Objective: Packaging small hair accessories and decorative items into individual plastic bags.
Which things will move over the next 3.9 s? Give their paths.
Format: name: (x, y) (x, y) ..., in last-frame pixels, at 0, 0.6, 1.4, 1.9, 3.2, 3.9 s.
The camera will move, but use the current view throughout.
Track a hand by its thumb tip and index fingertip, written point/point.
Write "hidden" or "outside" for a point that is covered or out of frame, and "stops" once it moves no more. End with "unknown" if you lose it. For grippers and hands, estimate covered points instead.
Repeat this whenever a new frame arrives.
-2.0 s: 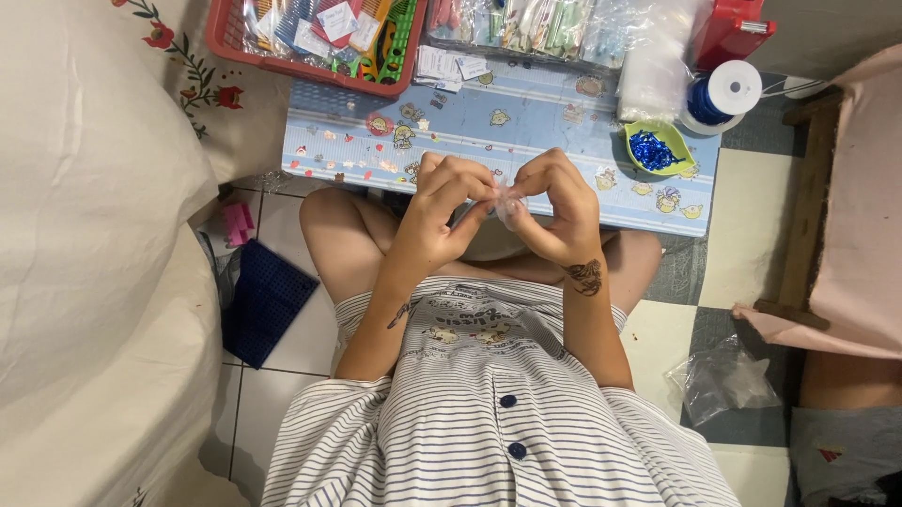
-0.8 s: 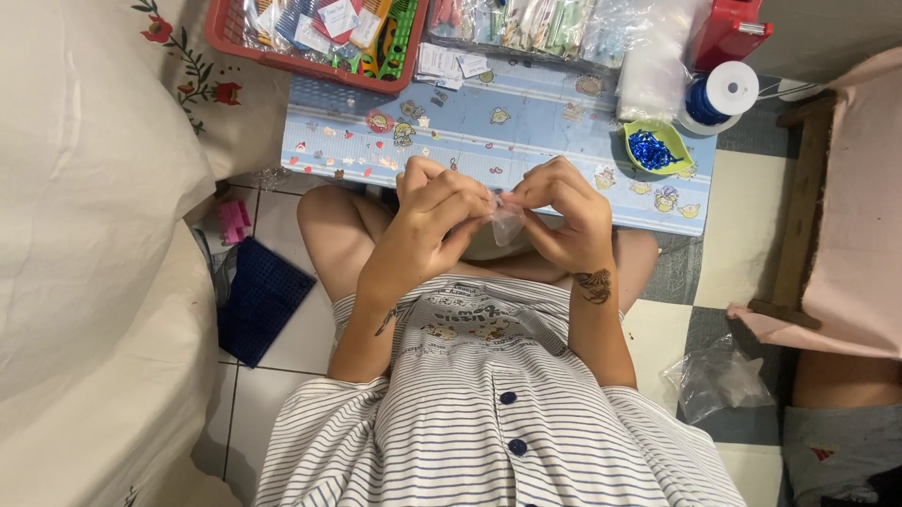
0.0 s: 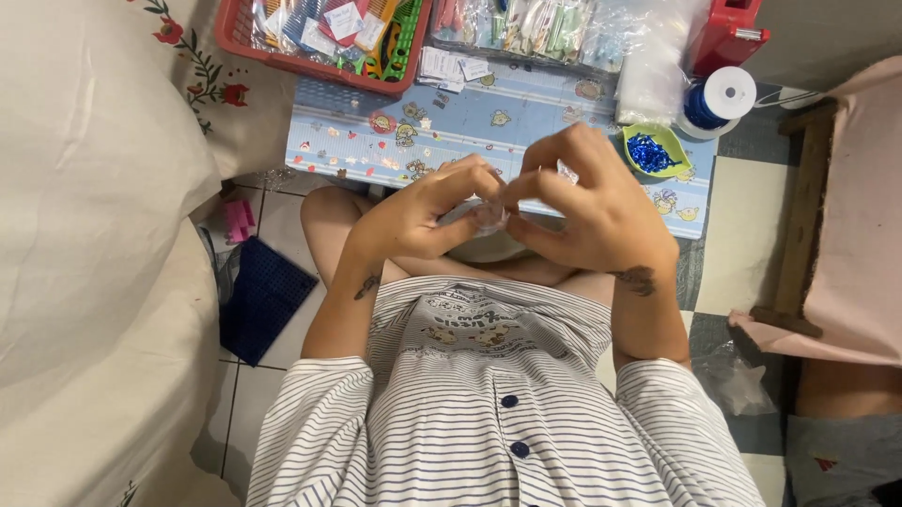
blue comb in clear plastic bag: (482, 214) (487, 185) (526, 178) (469, 235) (474, 259) (476, 259)
left hand: (487, 213)/(498, 219) (514, 200)/(520, 184) (521, 182)/(531, 193) (525, 187)/(543, 203) (489, 237)/(489, 259) (493, 238)/(493, 258)
right hand: (504, 207)/(518, 196) (530, 202)/(525, 184) (543, 187)/(532, 175) (552, 188)/(540, 176) (660, 167)/(672, 156) (670, 165)/(673, 156)

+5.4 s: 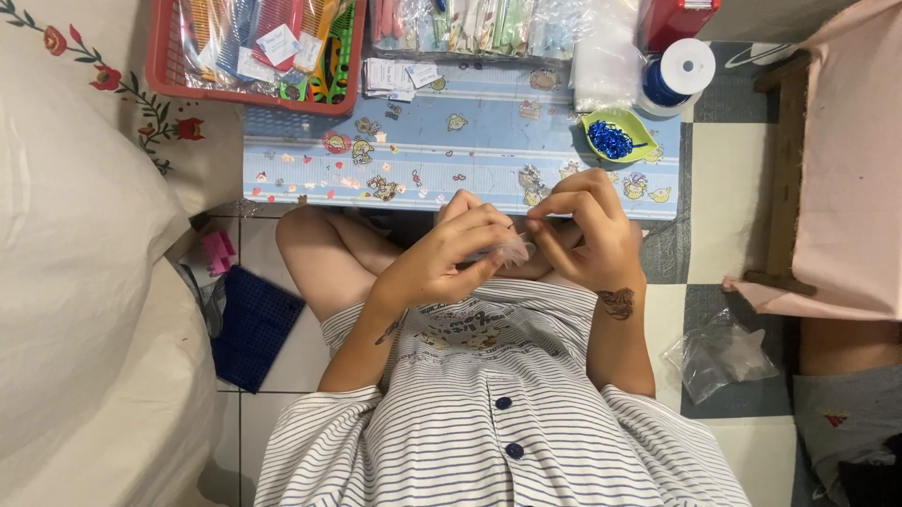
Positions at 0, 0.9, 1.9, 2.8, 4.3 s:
blue comb in clear plastic bag: (496, 252) (503, 256) (474, 261) (494, 268) (498, 251)
blue twist tie: (528, 225) hidden hidden (515, 257) (527, 242)
left hand: (506, 257)/(517, 262) (510, 267)/(535, 230) (497, 264)/(510, 256) (489, 265)/(520, 263) (517, 270)/(510, 250)
right hand: (533, 220)/(538, 212) (522, 243)/(532, 239) (512, 252)/(498, 251) (515, 279)/(513, 281) (527, 242)/(539, 243)

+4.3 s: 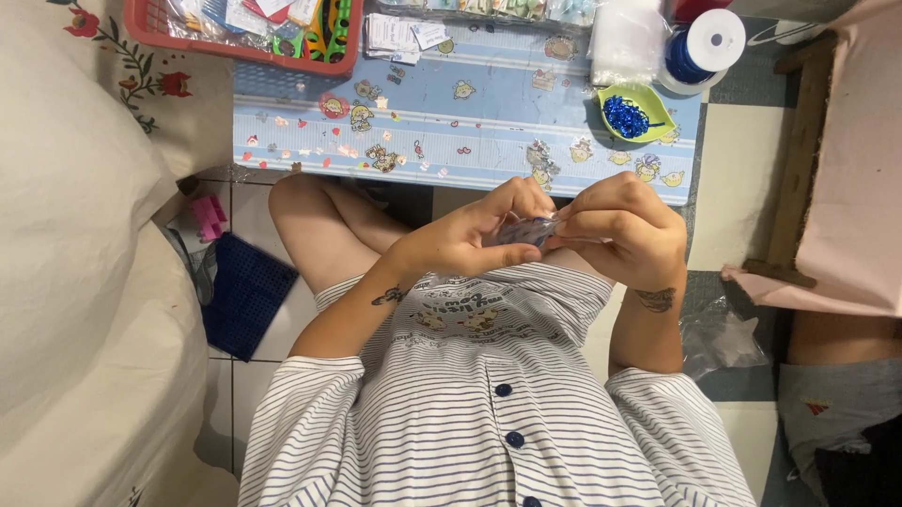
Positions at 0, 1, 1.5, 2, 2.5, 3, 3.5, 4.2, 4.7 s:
blue comb in clear plastic bag: (519, 234) (409, 215) (416, 187) (404, 204) (432, 208) (411, 202) (421, 224) (506, 214) (520, 224)
blue twist tie: (551, 225) (558, 211) hidden hidden hidden hidden (553, 239) (536, 198) (543, 226)
left hand: (539, 254)/(533, 233) (546, 214)/(545, 215) (547, 234)/(559, 251) (520, 252)/(543, 260) (512, 287)/(513, 299) (518, 244)/(536, 269) (519, 251)/(555, 237) (512, 225)/(540, 197) (519, 249)/(551, 223)
right hand: (550, 225)/(564, 227) (564, 211)/(567, 203) (560, 229)/(560, 228) (534, 255)/(538, 250) (506, 278)/(494, 263) (556, 230)/(545, 232) (573, 244)/(564, 228) (547, 194)/(553, 186) (551, 232)/(553, 217)

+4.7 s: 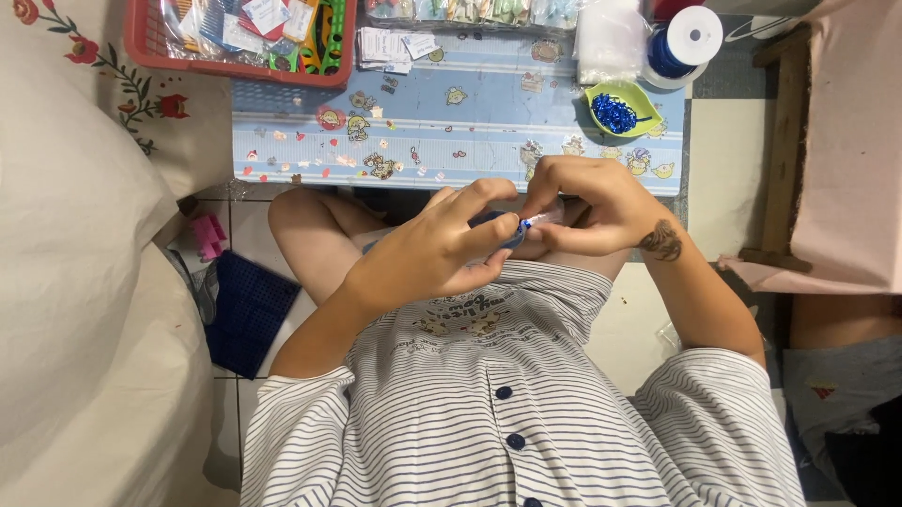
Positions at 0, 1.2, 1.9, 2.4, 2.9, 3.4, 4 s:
blue comb in clear plastic bag: (500, 225) (484, 262) (482, 250) (463, 278) (479, 251) (512, 256) (479, 228)
blue twist tie: (523, 225) (515, 260) (513, 243) (515, 251) (509, 242) (520, 249) (562, 204)
left hand: (502, 250)/(530, 222) (492, 267)/(504, 259) (493, 252)/(497, 247) (489, 250)/(499, 253) (490, 250)/(500, 245) (493, 262)/(506, 256) (408, 255)/(403, 187)
right hand: (532, 231)/(533, 216) (519, 259)/(525, 253) (525, 241)/(523, 232) (527, 251)/(524, 252) (521, 251)/(527, 245) (521, 253)/(529, 243) (566, 201)/(564, 200)

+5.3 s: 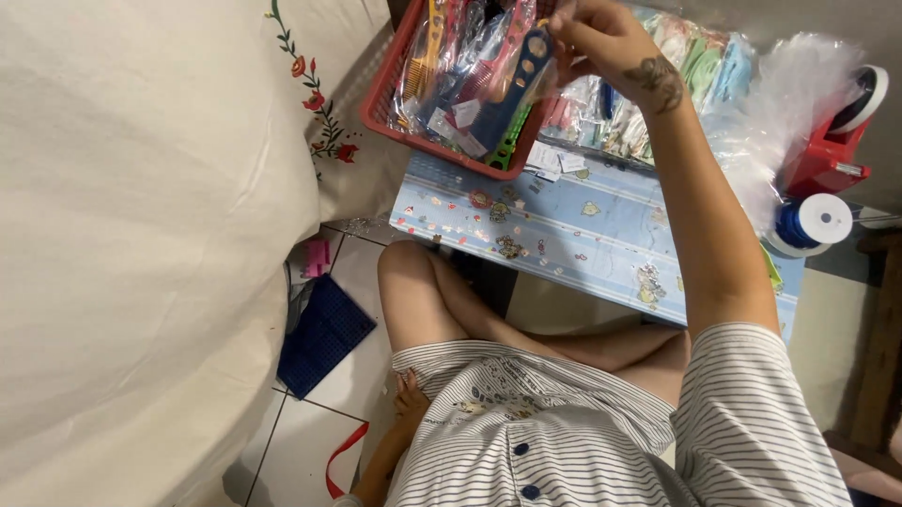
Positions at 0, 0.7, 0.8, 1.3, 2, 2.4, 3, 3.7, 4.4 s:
blue comb in clear plastic bag: (505, 101) (453, 75) stops
empty clear plastic bag: hidden hidden hidden hidden (710, 173) (733, 189) (594, 316) (581, 315) (568, 302)
left hand: (450, 406)/(404, 370) (447, 408)/(404, 376) (443, 404)/(404, 375) (548, 250)/(560, 237) (697, 217)/(700, 209) (693, 235)/(695, 234) (545, 359)/(567, 317) (575, 305)/(564, 310) (494, 147)/(495, 121)
right hand: (555, 26)/(552, 40) (569, 119)/(558, 85) (572, 214)/(555, 192) (599, 331)/(587, 318) (635, 371)/(625, 357) (640, 340)/(615, 328) (650, 263)/(647, 256) (605, 313)/(607, 316) (619, 297)/(615, 294)

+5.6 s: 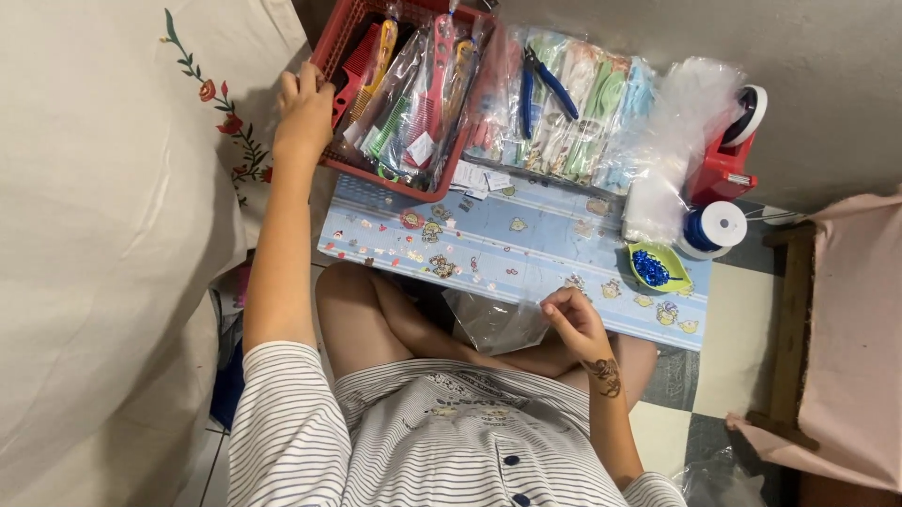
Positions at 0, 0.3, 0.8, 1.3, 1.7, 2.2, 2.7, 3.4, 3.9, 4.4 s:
empty clear plastic bag: (500, 317) (498, 316) (502, 319) (502, 317) (503, 309) (552, 319) (581, 313) (575, 331) (584, 342) (582, 332)
black comb with heart cutouts: hidden hidden hidden (340, 62) (480, 182) (569, 214) (549, 189) (533, 198) (533, 212) (522, 218)
left hand: (314, 112)/(326, 93) (321, 129)/(354, 84) (338, 117)/(347, 82) (290, 37)/(313, 22) (400, 126)/(454, 110) (471, 163)/(512, 158) (427, 131)/(476, 118) (417, 153)/(455, 143) (425, 174)/(455, 172) (408, 179)/(436, 194)
right hand: (548, 311)/(546, 306) (545, 312)/(543, 307) (549, 315)/(546, 311) (549, 316)/(548, 311) (552, 306)/(551, 301) (584, 306)/(584, 294) (582, 319)/(608, 309) (586, 320)/(602, 304) (608, 305)/(607, 297) (605, 296)/(605, 288)

